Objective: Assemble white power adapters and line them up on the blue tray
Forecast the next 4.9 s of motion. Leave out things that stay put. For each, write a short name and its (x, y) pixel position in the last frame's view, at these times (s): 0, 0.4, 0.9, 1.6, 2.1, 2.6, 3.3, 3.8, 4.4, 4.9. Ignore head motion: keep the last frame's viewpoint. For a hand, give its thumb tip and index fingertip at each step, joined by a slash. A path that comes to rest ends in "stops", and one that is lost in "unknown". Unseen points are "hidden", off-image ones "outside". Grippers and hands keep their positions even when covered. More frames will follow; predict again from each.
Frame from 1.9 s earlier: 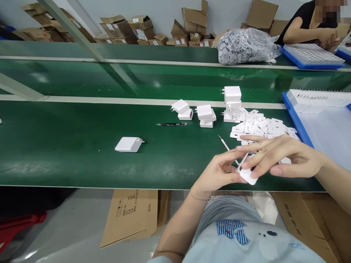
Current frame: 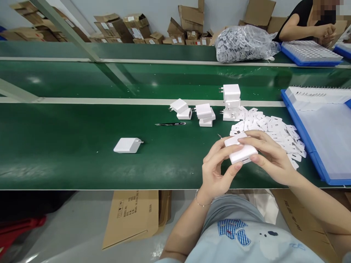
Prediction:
white power adapter: (241, 150) (243, 148) outside (337, 99) hidden hidden hidden hidden hidden hidden
white power adapter: (231, 91) (231, 91) (231, 91) (231, 91) (233, 93) (235, 155) (246, 167) (253, 165) (247, 145) (255, 147)
white slotted cover plate: hidden hidden hidden hidden hidden hidden (249, 159) (258, 165) (252, 149) (255, 148)
left hand: (242, 163)/(245, 148) (236, 150)/(237, 139) (215, 139)/(217, 142) (227, 104)/(223, 90) (242, 103)/(240, 81) (246, 175)/(238, 137) (241, 178)/(244, 167) (252, 177)/(257, 187) (253, 151)/(246, 135) (254, 158)/(254, 136)
right hand: (248, 157)/(235, 141) (247, 156)/(238, 137) (345, 90)/outside (324, 100)/(329, 97) (268, 119)/(266, 119) unknown

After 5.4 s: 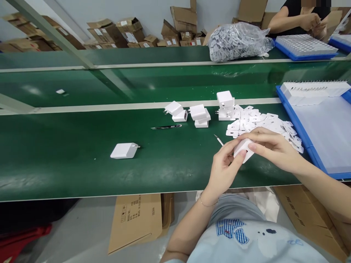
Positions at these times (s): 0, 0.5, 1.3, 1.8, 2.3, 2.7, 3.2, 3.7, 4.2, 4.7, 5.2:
white power adapter: (243, 150) (247, 146) (254, 146) outside hidden hidden hidden hidden hidden hidden hidden
white power adapter: (225, 98) (225, 98) (225, 98) (225, 98) (225, 98) (222, 97) (198, 134) (218, 148) (231, 151) (230, 149) (236, 152)
white slotted cover plate: hidden hidden hidden hidden hidden hidden (270, 114) (275, 111) (258, 132) (236, 147) (238, 151)
left hand: (246, 152)/(245, 138) (248, 158)/(241, 136) (252, 152)/(256, 140) (228, 128)/(227, 139) (226, 101)/(223, 88) (227, 102)/(224, 90) (192, 134)/(196, 122) (225, 161)/(217, 136) (240, 162)/(230, 137) (243, 159)/(226, 135) (245, 165)/(237, 155)
right hand: (247, 147)/(235, 140) (253, 154)/(237, 142) (266, 155)/(257, 124) (343, 88)/(345, 88) unknown

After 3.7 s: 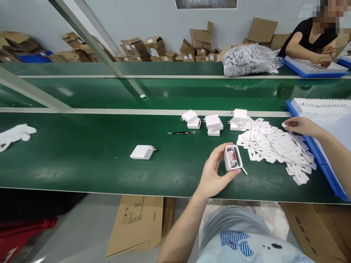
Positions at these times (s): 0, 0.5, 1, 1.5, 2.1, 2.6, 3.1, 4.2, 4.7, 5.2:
white power adapter: (233, 157) (246, 161) (246, 158) (252, 162) (258, 155) (261, 149) (263, 153) (270, 149) outside (350, 114)
white slotted cover plate: (286, 125) (275, 145) (254, 157) (255, 161) (267, 158) (265, 156) (268, 161) hidden hidden hidden
left hand: (240, 170)/(232, 146) (254, 173)/(246, 148) (257, 170)/(243, 145) (260, 176)/(255, 165) (262, 172)/(258, 156) (263, 160)/(256, 141) (267, 168)/(262, 144) (270, 159)/(278, 142) unknown
right hand: (284, 127)/(284, 125) (271, 145)/(272, 140) (251, 156)/(245, 144) (252, 163)/(244, 143) (264, 157)/(252, 141) (265, 157)/(257, 143) (272, 158)/(261, 147) (272, 171)/(269, 136) outside (346, 112)/(350, 109)

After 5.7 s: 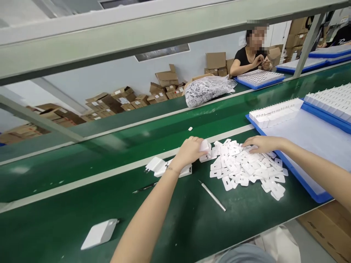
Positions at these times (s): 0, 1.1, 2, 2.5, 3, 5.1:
white power adapter: (204, 146) (204, 208) (207, 203) (216, 214) (219, 213) (298, 105)
white slotted cover plate: hidden (207, 210) (210, 202) (217, 214) (220, 214) hidden
left hand: (207, 152)/(205, 144) (217, 205)/(197, 202) (221, 207)/(206, 206) (229, 215)/(209, 214) (228, 211)/(215, 212) unknown
right hand: (250, 153)/(241, 150) (222, 209)/(195, 204) (217, 214)/(195, 207) (219, 221)/(213, 194) (224, 211)/(213, 194) (293, 102)/(296, 95)

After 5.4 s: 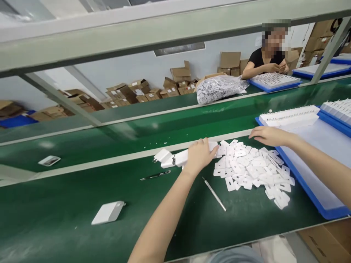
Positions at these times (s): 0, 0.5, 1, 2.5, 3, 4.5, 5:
white power adapter: (212, 147) (207, 170) (196, 199) (216, 209) (209, 193) (329, 112) (321, 116)
white slotted cover plate: hidden hidden (205, 176) (219, 211) (207, 205) hidden hidden
left hand: (216, 149)/(209, 147) (210, 179)/(201, 156) (186, 223)/(197, 181) (213, 226)/(222, 235) (209, 212)/(201, 180) unknown
right hand: (257, 135)/(250, 134) (244, 155)/(239, 154) (215, 181)/(203, 182) (210, 213)/(194, 190) (206, 211)/(187, 190) (325, 113)/(339, 114) unknown

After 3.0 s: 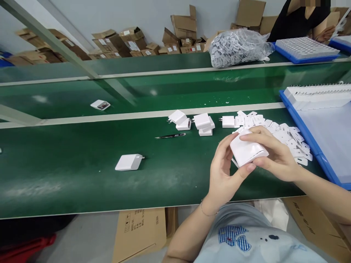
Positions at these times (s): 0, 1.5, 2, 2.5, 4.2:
white power adapter: (248, 149) outside (350, 100) (339, 103) hidden
white power adapter: (228, 121) (228, 121) (228, 121) (230, 120) (231, 160)
right hand: (253, 161)/(237, 138) outside unknown

